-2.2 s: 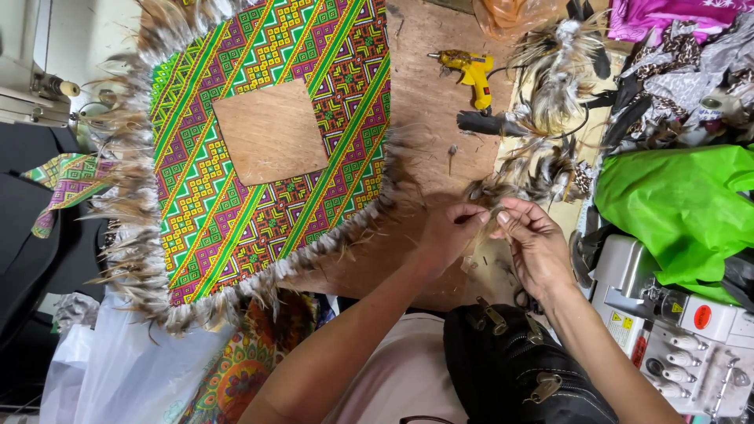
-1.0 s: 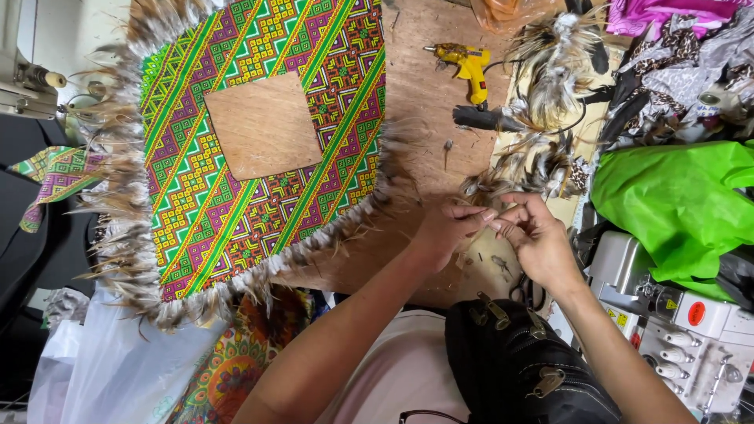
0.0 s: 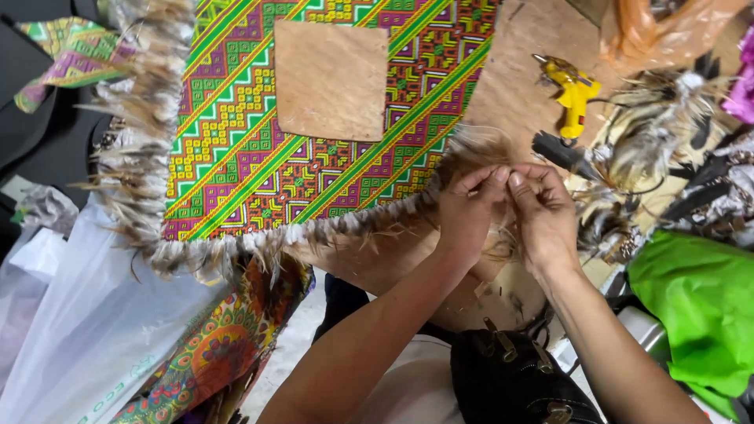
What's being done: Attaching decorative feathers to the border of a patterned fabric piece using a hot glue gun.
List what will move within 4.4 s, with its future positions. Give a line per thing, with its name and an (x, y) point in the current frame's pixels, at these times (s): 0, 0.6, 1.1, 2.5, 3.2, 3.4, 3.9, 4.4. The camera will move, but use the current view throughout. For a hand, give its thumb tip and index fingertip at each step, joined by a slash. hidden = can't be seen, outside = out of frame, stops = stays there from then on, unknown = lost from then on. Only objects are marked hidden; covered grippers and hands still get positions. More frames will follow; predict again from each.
small tan and white feather: (507, 188) (466, 125) (465, 135) hidden hidden hidden hidden hidden
small white and brown feather: hidden hidden hidden hidden (518, 228) (516, 232) (531, 231) (518, 182)
left hand: (506, 171)/(500, 168) (440, 99)/(435, 95) (435, 114)/(432, 112) (430, 120)/(430, 108) (485, 260)/(485, 257) (489, 251)/(490, 244) (532, 222)/(530, 215) (514, 169)/(504, 170)
right hand: (512, 173)/(513, 165) (473, 111)/(472, 111) (465, 118)/(467, 117) (559, 212)/(549, 226) (523, 231)/(525, 215) (531, 227)/(530, 219) (546, 228)/(548, 218) (523, 176)/(524, 168)

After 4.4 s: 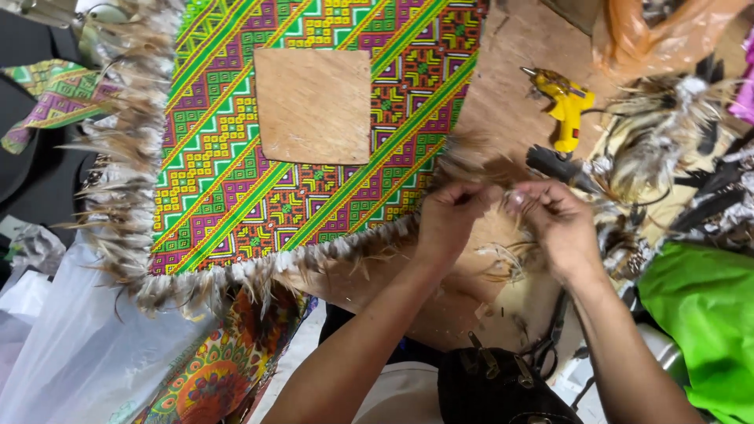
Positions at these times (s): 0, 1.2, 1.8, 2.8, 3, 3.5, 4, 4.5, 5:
small white and brown feather: (509, 200) (460, 134) (456, 126) (463, 128) stops
bunch of dark brown feathers: (607, 230) (607, 230) (607, 230) (607, 230) (607, 230) (607, 230) (607, 230) (607, 230) (606, 254)
left hand: (502, 188)/(493, 188) (417, 131)/(418, 136) (412, 125)/(407, 111) (400, 122)/(406, 121) (403, 124)/(406, 122) (405, 125)/(409, 123) (396, 132)/(405, 125) (415, 150)/(420, 145) (427, 356)/(433, 348)
right hand: (513, 194)/(514, 186) (458, 133)/(462, 125) (472, 114)/(461, 110) (473, 107)/(472, 102) (462, 121)/(464, 121) (456, 125)/(458, 120) (530, 118)/(519, 111) (572, 331)/(566, 337) (634, 251)/(644, 291)

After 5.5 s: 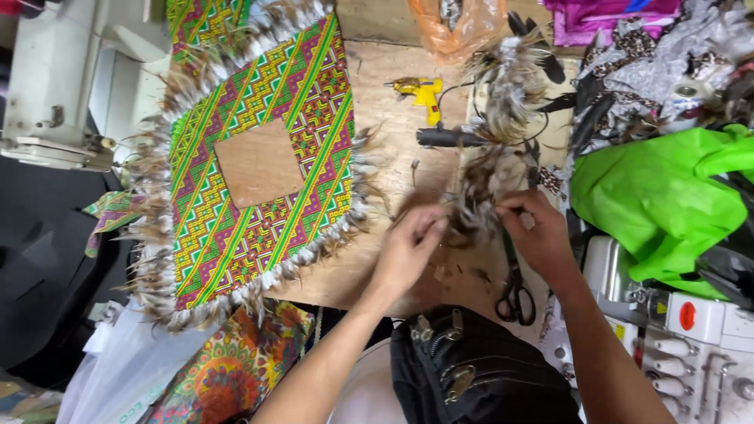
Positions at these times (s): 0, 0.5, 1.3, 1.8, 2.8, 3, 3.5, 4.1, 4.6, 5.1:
bunch of dark brown feathers: (481, 194) (452, 211) stops
wispy tan feather with white base: hidden (433, 176) (382, 168) (365, 152) (361, 159) (365, 162) (386, 150) (355, 156) (356, 165) (371, 167)
left hand: (447, 225)/(446, 211) (439, 159)/(439, 169) (375, 154)/(376, 149) (338, 143)/(348, 147) (358, 160)/(366, 158) (367, 165)/(372, 162) (367, 192)/(372, 193) (347, 158)/(358, 155) (360, 169)/(362, 166) (373, 242)/(378, 243)
right hand: (502, 206)/(502, 198) (499, 184)/(498, 172) (388, 165)/(388, 164) (370, 149)/(373, 148) (363, 151)/(366, 155) (361, 152)/(364, 157) (387, 144)/(391, 146) (357, 150)/(360, 153) (354, 163)/(359, 165) (371, 160)/(374, 169)

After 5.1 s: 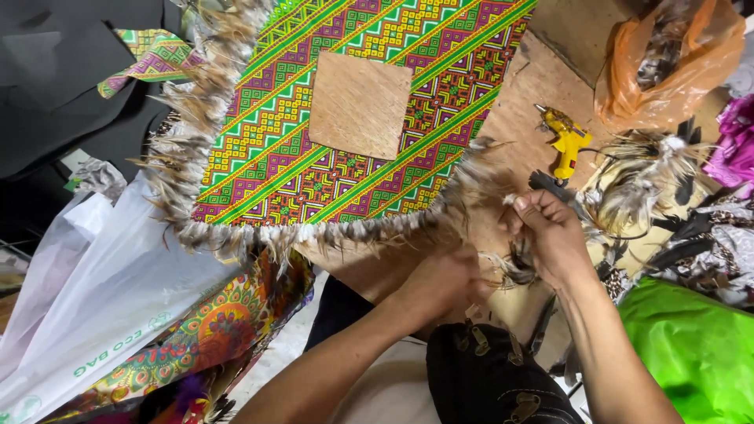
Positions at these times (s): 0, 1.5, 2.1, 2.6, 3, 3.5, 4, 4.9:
wispy tan feather with white base: (510, 203) (492, 229) (489, 232) (491, 225) (473, 183) (471, 175) (470, 168) (480, 145)
left hand: (466, 276)/(472, 280) (492, 219)/(494, 220) (489, 221)/(490, 217) (496, 209)/(496, 208) (477, 170)/(480, 171) (466, 152)/(467, 158) (456, 145)/(460, 153) (420, 135)/(428, 132)
right hand: (515, 196)/(512, 206) (505, 221)/(503, 218) (494, 227)/(494, 222) (494, 217)/(495, 212) (542, 181)/(547, 172) (473, 173)/(475, 174) (469, 170)/(475, 163) (480, 133)/(482, 132)

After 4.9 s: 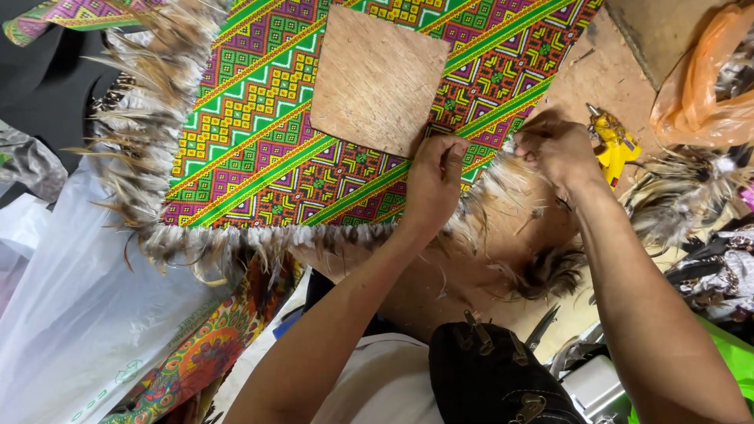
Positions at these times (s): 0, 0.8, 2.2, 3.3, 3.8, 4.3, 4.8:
wispy tan feather with white base: (514, 148) (521, 139) (525, 135) (520, 140) stops
left hand: (457, 146)/(466, 142) (445, 157)/(451, 148) (455, 163)/(455, 161) stops
right hand: (517, 135)/(518, 133) (530, 144)/(532, 132) (553, 141)/(535, 128) (541, 132)/(560, 122) (534, 148)/(519, 144) (518, 144)/(518, 136) (516, 142)/(517, 135)

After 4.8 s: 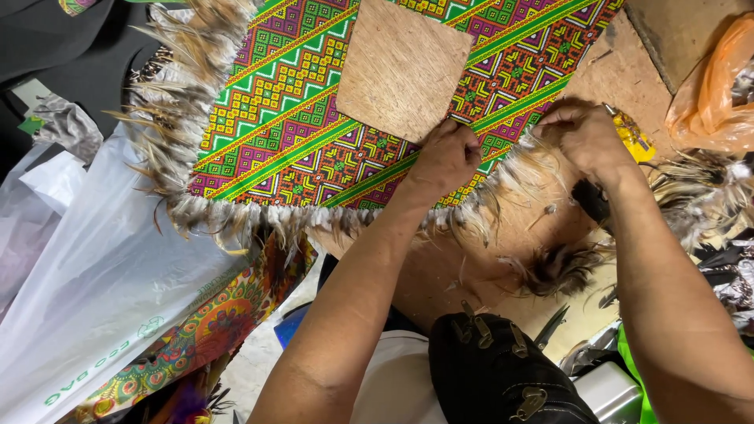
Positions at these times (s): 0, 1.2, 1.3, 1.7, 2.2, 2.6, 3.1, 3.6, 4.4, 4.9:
small fluffy grey-white feather: (550, 210) (552, 210) (558, 219) (573, 307) (550, 295) (571, 154) (540, 130) (541, 128) hidden hidden
white-tipped brown feather tuft: hidden hidden hidden hidden hidden hidden hidden hidden (645, 233) (704, 263)
left hand: (477, 153)/(474, 151) (482, 165)/(475, 155) (478, 202)/(486, 196) (576, 303)/(564, 291) (557, 299)/(551, 289) (478, 192)/(464, 181) (444, 179)/(427, 147) (432, 177)/(420, 155) (436, 274)/(440, 278) (462, 334)/(460, 326)
right hand: (535, 135)/(536, 128) (550, 216)/(550, 217) (562, 230)/(560, 227) (591, 327)/(577, 344) (557, 305)/(563, 294) (578, 161)/(574, 158) (542, 126)/(541, 125) (543, 127)/(543, 123) (644, 237)/(649, 232) (715, 263)/(717, 253)

